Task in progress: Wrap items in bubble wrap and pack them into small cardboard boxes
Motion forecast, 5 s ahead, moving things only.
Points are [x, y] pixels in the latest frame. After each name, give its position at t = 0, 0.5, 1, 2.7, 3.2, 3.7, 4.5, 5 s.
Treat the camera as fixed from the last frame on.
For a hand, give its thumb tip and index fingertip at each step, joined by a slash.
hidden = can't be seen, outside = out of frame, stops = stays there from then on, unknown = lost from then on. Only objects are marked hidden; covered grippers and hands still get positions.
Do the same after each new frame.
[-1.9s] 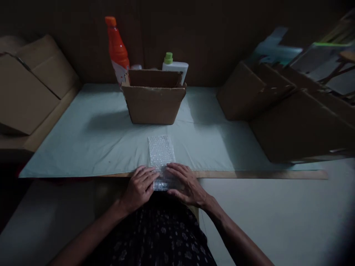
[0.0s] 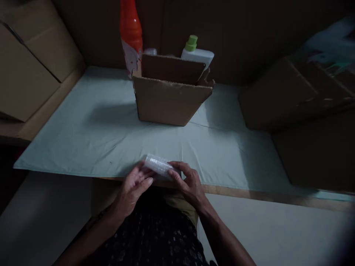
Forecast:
bubble wrap strip: [159, 166] [171, 168] [230, 116] hidden hidden hidden hidden hidden
small cardboard box with red packets: [169, 92] [169, 92] [172, 94] [153, 119] [153, 105] [92, 72] [79, 62] [79, 62]
left hand: [151, 177]/[151, 163] [156, 153]/[153, 140] [145, 102]/[154, 102] unknown
right hand: [169, 170]/[165, 166] [179, 167]/[179, 170] [240, 120]/[246, 118] [173, 134]/[177, 132] [170, 117]/[173, 114] [103, 99]/[110, 81] [95, 93]/[98, 88] [193, 110]/[195, 99]

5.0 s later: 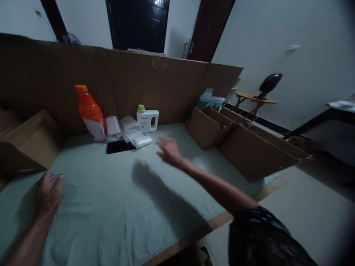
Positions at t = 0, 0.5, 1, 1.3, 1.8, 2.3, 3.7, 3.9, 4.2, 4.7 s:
small cardboard box with shiny snack bag: [208, 128] [206, 130] [146, 180] [133, 177] [125, 177] [124, 173] [136, 158] stops
bubble wrap strip: [141, 140] [141, 140] [141, 140] [141, 140] [142, 138] [176, 192] [176, 192] [176, 192] [179, 213] [164, 220]
left hand: [64, 171]/[57, 164] [93, 184]/[80, 176] [127, 215]/[111, 197] [120, 206]/[104, 196] [115, 202]/[102, 195] [117, 203]/[102, 194] unknown
right hand: [159, 153]/[157, 145] [200, 127]/[203, 131] [192, 161]/[183, 156] [167, 169]/[157, 175] [150, 141]/[146, 140] [176, 184]/[172, 166] [156, 163]/[153, 157] [165, 173]/[162, 165] [185, 215]/[182, 213] [167, 217]/[161, 213]

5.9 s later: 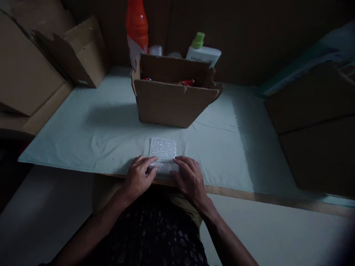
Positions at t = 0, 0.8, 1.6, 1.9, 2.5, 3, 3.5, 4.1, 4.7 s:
small cardboard box with shiny snack bag: [172, 93] [172, 93] [172, 93] [175, 93] [175, 93] [175, 92] [215, 83] [64, 93] [61, 88]
bubble wrap strip: [163, 155] [159, 154] [179, 157] [241, 89] [214, 93] [199, 95] hidden hidden hidden
left hand: [155, 165]/[159, 159] [152, 155]/[151, 147] [153, 139]/[148, 118] [141, 103]/[148, 99] [140, 108]/[149, 103] [143, 115]/[127, 88] [177, 115]/[166, 84] [77, 127]/[50, 119] [84, 123]/[68, 119]
right hand: [173, 170]/[171, 163] [167, 164]/[164, 157] [184, 159]/[179, 159] [247, 95]/[245, 89] [185, 93]/[193, 95] [228, 104]/[228, 99] [222, 110]/[226, 103] [95, 100]/[97, 87] [92, 116]/[85, 107]

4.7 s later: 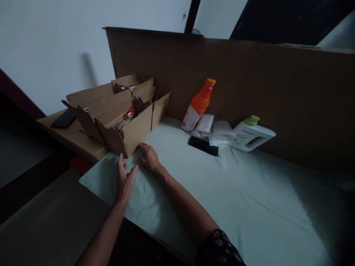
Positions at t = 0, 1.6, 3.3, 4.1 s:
small cardboard box with white and purple packs: hidden outside [217, 160] [215, 157]
long bubble wrap strip: [220, 142] [220, 142] [227, 130] [301, 220]
left hand: [135, 165]/[122, 155] [199, 199]/[198, 189] [194, 169]/[188, 153] [190, 166]/[185, 161]
right hand: [139, 156]/[136, 146] outside [230, 138]/[226, 134] [259, 204]/[258, 188]

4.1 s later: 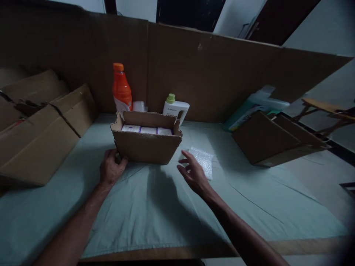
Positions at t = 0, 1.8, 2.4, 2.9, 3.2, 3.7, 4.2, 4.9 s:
long bubble wrap strip: [201, 163] [184, 186] [152, 203] [161, 197] [163, 201] [160, 196] [158, 197] [160, 220]
left hand: [126, 156]/[122, 154] [150, 196]/[148, 177] [128, 201]/[124, 186] [122, 203]/[122, 190] [121, 199]/[118, 185] [146, 207]/[147, 188] [129, 202]/[125, 188] [142, 172]/[141, 153]
right hand: [179, 164]/[178, 151] [224, 190]/[213, 191] [176, 210]/[169, 203] [201, 197]/[198, 190] [211, 199]/[209, 193] [152, 209]/[147, 195] [200, 190]/[198, 180] unknown

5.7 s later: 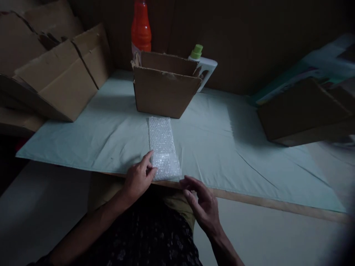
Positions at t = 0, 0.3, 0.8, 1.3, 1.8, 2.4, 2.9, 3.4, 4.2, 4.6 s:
long bubble wrap strip: [164, 149] [162, 147] [163, 149] [161, 148] [162, 151] [162, 151] [158, 161] [168, 160] [167, 139] [160, 152]
left hand: [154, 167]/[154, 152] [154, 167]/[155, 152] [152, 170]/[156, 159] [156, 173]/[159, 160] [153, 163]/[154, 151] [156, 153]/[153, 140] [156, 163]/[151, 147] [158, 145]/[156, 129] [158, 134]/[153, 123] [154, 153]/[152, 135]
right hand: [185, 189]/[185, 173] [175, 177]/[168, 170] [171, 168]/[167, 163] [172, 172]/[167, 167] [167, 172]/[164, 162] [167, 166]/[165, 157] [165, 168]/[164, 160] [172, 163]/[170, 163] [169, 146]/[170, 140] [165, 152]/[163, 148]

